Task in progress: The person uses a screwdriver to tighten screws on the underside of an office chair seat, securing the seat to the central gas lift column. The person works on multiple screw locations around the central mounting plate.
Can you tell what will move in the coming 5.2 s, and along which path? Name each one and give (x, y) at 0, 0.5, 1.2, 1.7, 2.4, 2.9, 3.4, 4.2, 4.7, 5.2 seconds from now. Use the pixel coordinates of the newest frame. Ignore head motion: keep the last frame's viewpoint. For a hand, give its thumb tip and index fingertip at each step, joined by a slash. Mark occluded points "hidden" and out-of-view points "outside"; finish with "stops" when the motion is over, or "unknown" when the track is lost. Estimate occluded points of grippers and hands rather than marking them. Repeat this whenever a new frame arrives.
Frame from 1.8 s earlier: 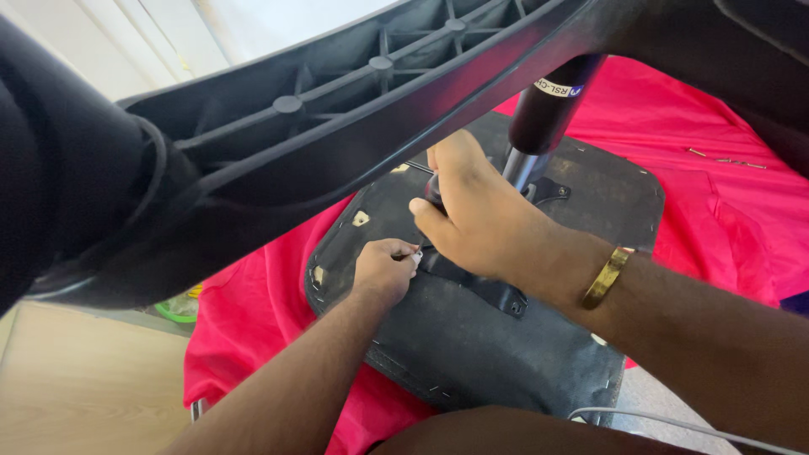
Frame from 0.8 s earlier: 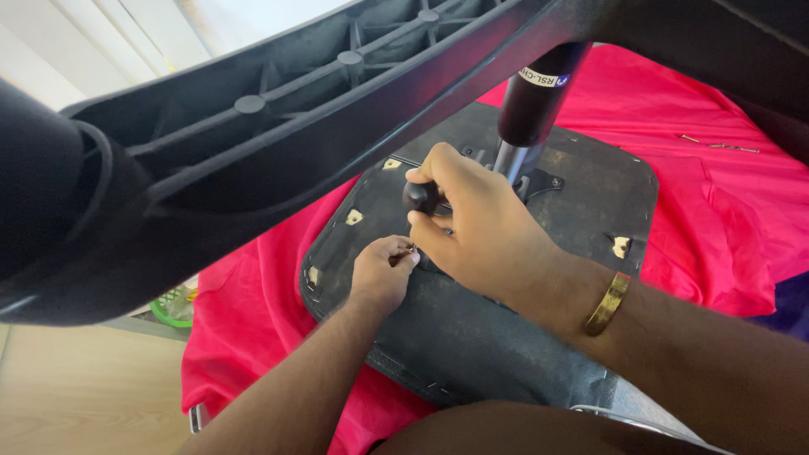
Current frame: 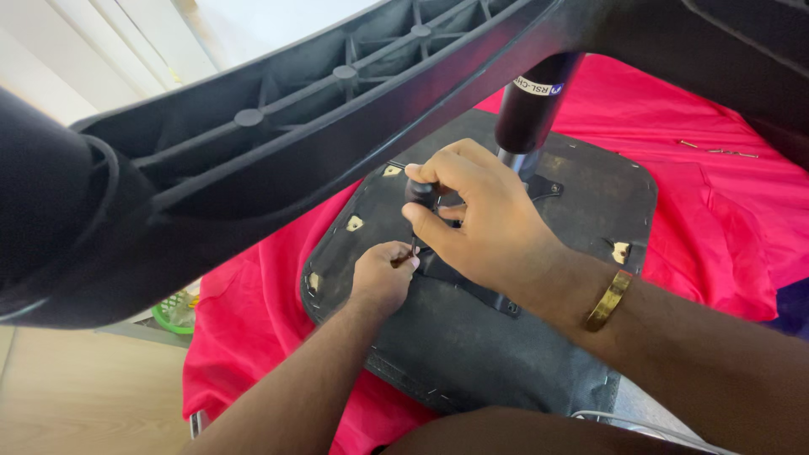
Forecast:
black-handled screwdriver: (421, 207) (410, 204) (421, 194) (418, 206) (423, 225) (426, 223) (426, 225) (419, 221) (424, 221) (467, 232)
right hand: (412, 209)/(411, 178) (409, 213)/(402, 176) (416, 199)/(422, 165) (415, 210)/(416, 178) (426, 212)/(428, 187) (432, 214)/(432, 191) (433, 221)/(426, 196) (429, 218)/(421, 190) (437, 220)/(434, 189) (490, 242)/(494, 212)

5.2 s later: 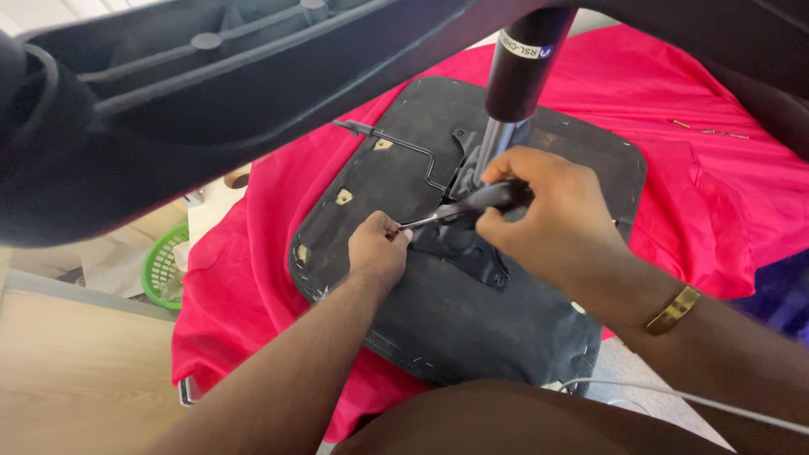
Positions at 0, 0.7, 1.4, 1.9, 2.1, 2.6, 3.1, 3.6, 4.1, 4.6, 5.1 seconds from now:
black-handled screwdriver: (465, 206) (477, 280) (474, 291) (481, 298) (492, 300) (534, 348) (532, 356) (517, 351) stops
left hand: (407, 234)/(397, 235) (403, 232)/(388, 238) (406, 230)/(393, 231) (397, 235)/(401, 225) (404, 224)/(396, 224) (418, 235)/(413, 227) (407, 236)/(405, 229) (405, 228)/(407, 230) (411, 244)/(413, 238) (404, 239)/(405, 243) (401, 235)/(417, 218)
right hand: (489, 217)/(494, 186) (522, 324)/(516, 292) (500, 335)/(508, 300) (507, 331)/(514, 302) (516, 337)/(525, 308) (560, 380)/(573, 349) (559, 384)/(567, 351) (548, 402)/(567, 356) (555, 400)/(569, 365) (556, 404)/(564, 362) (567, 399)/(569, 365)

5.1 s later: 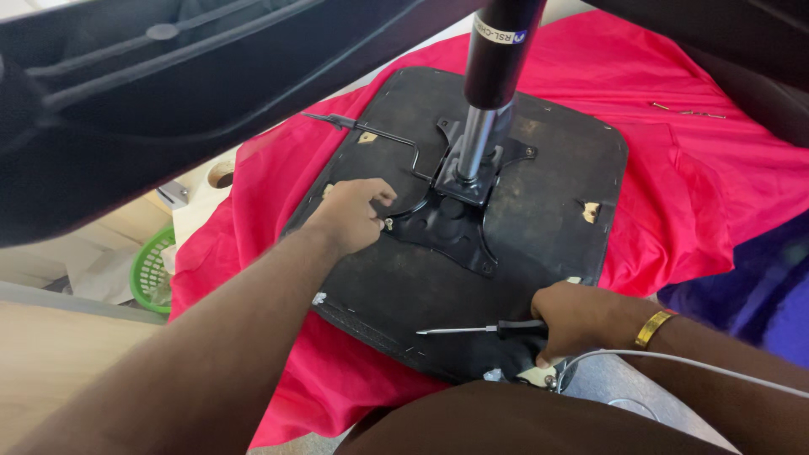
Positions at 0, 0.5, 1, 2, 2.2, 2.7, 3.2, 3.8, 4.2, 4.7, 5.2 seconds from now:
left hand: (378, 218)/(393, 200) (376, 220)/(386, 215) (379, 229)/(393, 228) (382, 224)/(380, 227) (409, 223)/(407, 214) (384, 224)/(384, 228) (388, 221)/(388, 213) (390, 231)/(390, 232) (386, 220)/(383, 223) (393, 223)/(393, 224) (385, 222)/(379, 224)

